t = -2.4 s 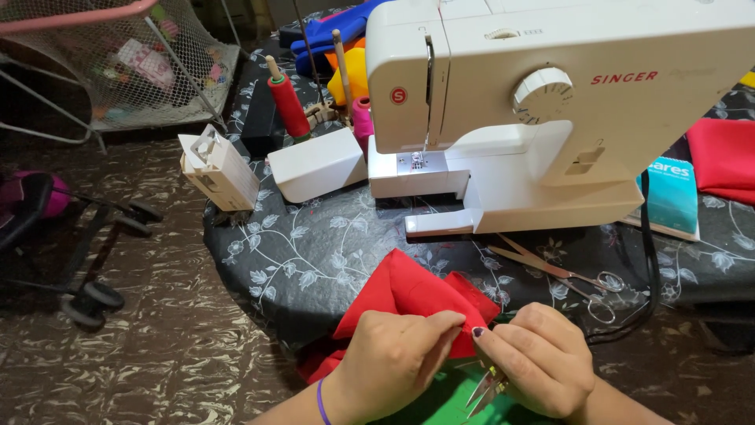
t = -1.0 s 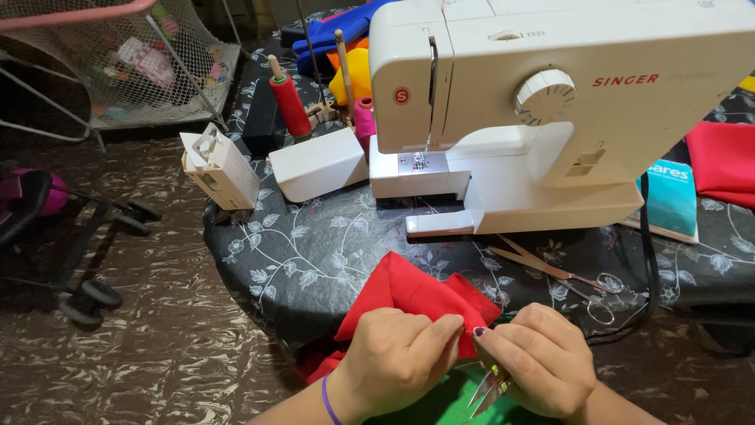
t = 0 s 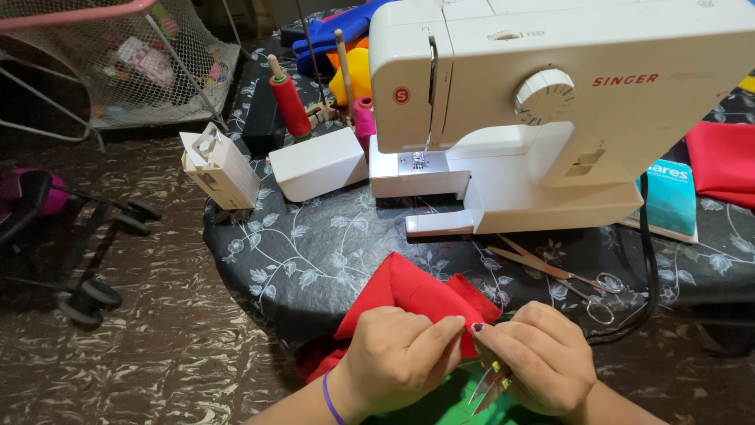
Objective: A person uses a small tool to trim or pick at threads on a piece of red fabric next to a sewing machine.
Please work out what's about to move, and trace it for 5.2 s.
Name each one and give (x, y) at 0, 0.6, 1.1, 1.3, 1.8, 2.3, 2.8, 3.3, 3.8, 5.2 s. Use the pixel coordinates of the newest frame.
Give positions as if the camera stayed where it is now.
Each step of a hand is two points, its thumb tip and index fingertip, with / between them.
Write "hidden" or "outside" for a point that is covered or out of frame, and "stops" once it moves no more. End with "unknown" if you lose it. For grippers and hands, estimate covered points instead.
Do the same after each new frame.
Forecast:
red fabric piece: (413, 297) (434, 307) (408, 315) (432, 310) (448, 307) (451, 304) (405, 314) (407, 305) (410, 308) (438, 323)
yellow-handled thread snips: (493, 381) (498, 374) (499, 372) (495, 373) (504, 375) (506, 368) (496, 340) (488, 302) (490, 294) (424, 291)
left hand: (460, 328)/(456, 321) (423, 314)/(421, 310) (314, 263)/(314, 252) (432, 329)/(413, 309) (446, 313)/(431, 322) (455, 341)/(457, 308) (365, 273)/(373, 281) (372, 250)/(377, 258) (372, 253)/(393, 254) (424, 295)/(425, 282)
right hand: (477, 346)/(477, 327) (486, 336)/(482, 326) (485, 330)/(486, 325) (479, 330)/(483, 326) (486, 333)/(490, 327) (478, 323)/(486, 324) (484, 314)/(481, 319) (472, 303)/(480, 310) (468, 304)/(464, 316) (434, 284)/(457, 308)

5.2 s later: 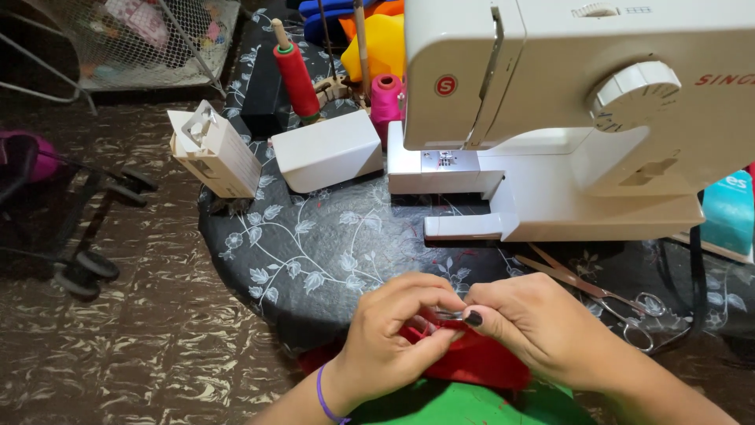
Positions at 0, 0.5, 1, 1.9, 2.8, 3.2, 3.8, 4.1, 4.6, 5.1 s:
red fabric piece: (472, 358) (474, 362) (468, 350) (421, 307) (443, 318) (456, 320) (461, 313) (461, 322) (457, 328) (460, 332)
yellow-handled thread snips: (454, 315) (462, 326) (495, 305) (502, 305) (534, 298) (590, 252) (539, 273) (549, 287) (501, 317) (499, 317)
left hand: (458, 325)/(460, 310) (456, 332)/(468, 313) (458, 317)/(460, 296) (394, 236)/(410, 240) (430, 265)/(438, 276) (424, 270)/(433, 285) (434, 269)/(462, 279) (469, 297)/(472, 294) (466, 301)/(457, 294) (468, 303)/(445, 296)
right hand: (468, 311)/(490, 335) (472, 324)/(503, 344) (501, 321)/(510, 328) (486, 324)/(483, 318) (488, 314)/(489, 289) (542, 247)/(537, 249) (499, 274)/(504, 283) (506, 284)/(505, 295) (515, 315)/(521, 360) (513, 317)/(531, 359)

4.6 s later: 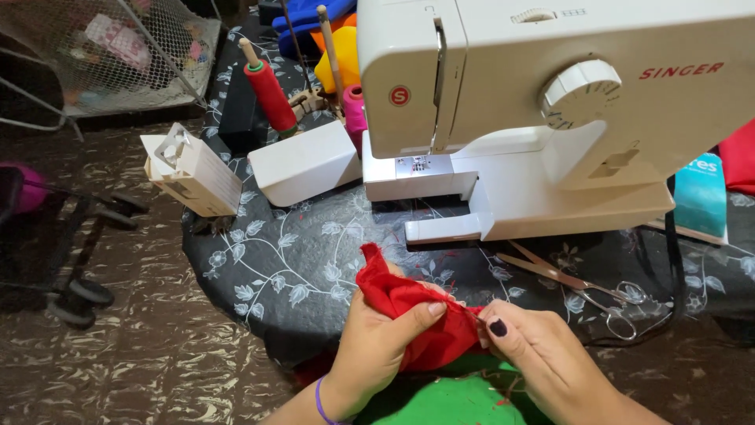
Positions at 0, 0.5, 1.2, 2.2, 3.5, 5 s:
red fabric piece: (434, 333) (438, 336) (432, 337) (422, 310) (420, 310) (436, 331)
left hand: (440, 305)/(432, 299) (443, 308)/(421, 301) (442, 306)/(426, 305) (453, 321)/(412, 313) (460, 330)/(421, 310) (440, 299)/(439, 283)
right hand: (490, 315)/(500, 360) (489, 318)/(511, 358) (489, 318)/(506, 358) (483, 319)/(514, 355) (484, 322)/(508, 360) (492, 320)/(483, 328)

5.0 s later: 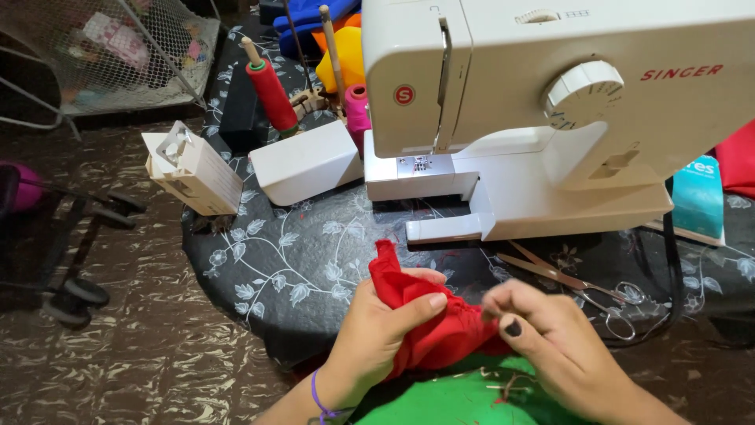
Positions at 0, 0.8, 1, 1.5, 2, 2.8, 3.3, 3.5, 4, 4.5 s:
red fabric piece: (439, 331) (439, 331) (441, 333) (440, 333) (441, 335) (426, 310) (426, 309) (444, 336) (442, 337) (453, 340)
yellow-handled thread snips: (495, 316) (478, 321) (479, 322) (478, 321) (479, 322) (478, 323) (478, 323) (479, 325) (489, 355) (526, 342)
left hand: (444, 298)/(442, 283) (439, 293)/(445, 292) (440, 294)/(447, 294) (442, 296)/(449, 295) (445, 301)/(450, 301) (455, 316)/(452, 296) (448, 314)/(455, 300) (440, 306)/(459, 303) (445, 298)/(459, 299) (447, 303)/(463, 308)
right hand: (496, 320)/(486, 328) (490, 326)/(477, 341) (491, 326)/(475, 339) (490, 328)/(477, 341) (489, 328)/(475, 340) (489, 324)/(477, 345) (485, 329)/(477, 340) (487, 330)/(481, 344) (476, 343)/(475, 315) (503, 333)/(505, 312)

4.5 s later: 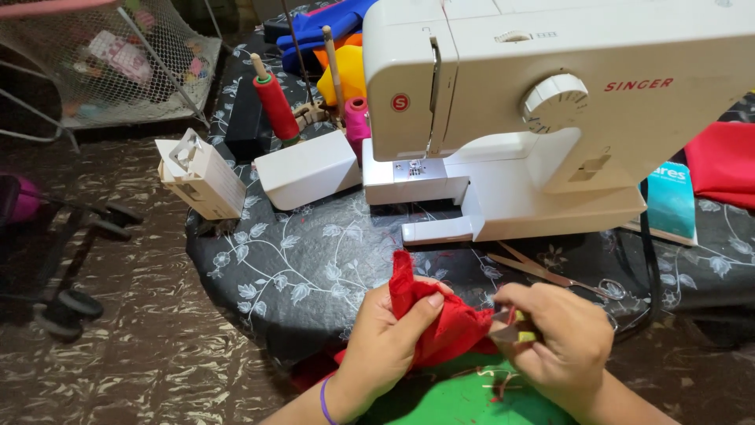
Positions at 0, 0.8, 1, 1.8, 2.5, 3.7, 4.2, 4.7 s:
yellow-handled thread snips: (512, 327) (488, 330) (502, 316) (514, 307) (488, 330) (486, 339) (483, 325) (494, 303)
right hand: (491, 319)/(493, 301) (479, 322)/(470, 301) (503, 309)/(489, 295) (514, 316)/(496, 293) (479, 316)/(469, 302) (479, 321)/(473, 300) (490, 309)/(479, 290) (467, 309)/(452, 303)

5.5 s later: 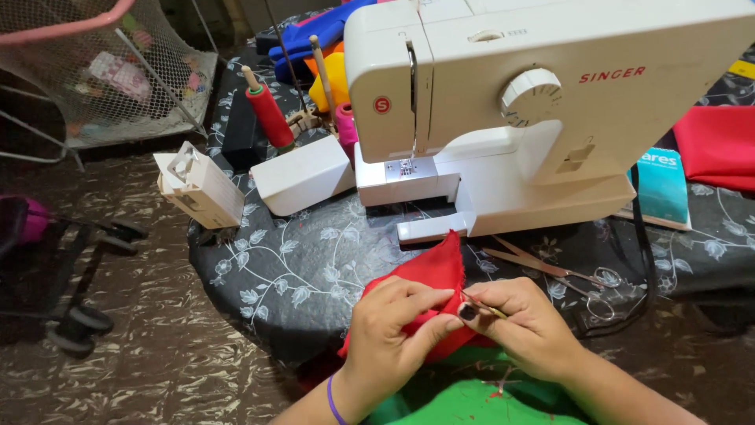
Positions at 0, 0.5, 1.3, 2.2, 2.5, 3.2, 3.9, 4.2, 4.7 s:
red fabric piece: (429, 281) (425, 305) (434, 311) (421, 307) (421, 307) (422, 313) (429, 311) (420, 309) (419, 312)
yellow-handled thread snips: (486, 308) (493, 313) (495, 320) (470, 316) (467, 317) (465, 321) (507, 322) (467, 349) (452, 341)
left hand: (459, 318)/(453, 295) (415, 283)/(415, 289) (464, 335)/(468, 305) (447, 316)/(444, 311) (446, 315)/(445, 310) (448, 319)/(446, 314) (451, 318)/(448, 311) (443, 319)/(452, 312) (452, 321)/(455, 310)
right hand: (463, 311)/(472, 336) (464, 322)/(468, 324) (470, 326)/(462, 334) (484, 328)/(476, 321) (483, 326)/(477, 322) (486, 320)/(472, 326) (478, 331)/(476, 312) (460, 340)/(456, 308) (458, 345)/(453, 298)

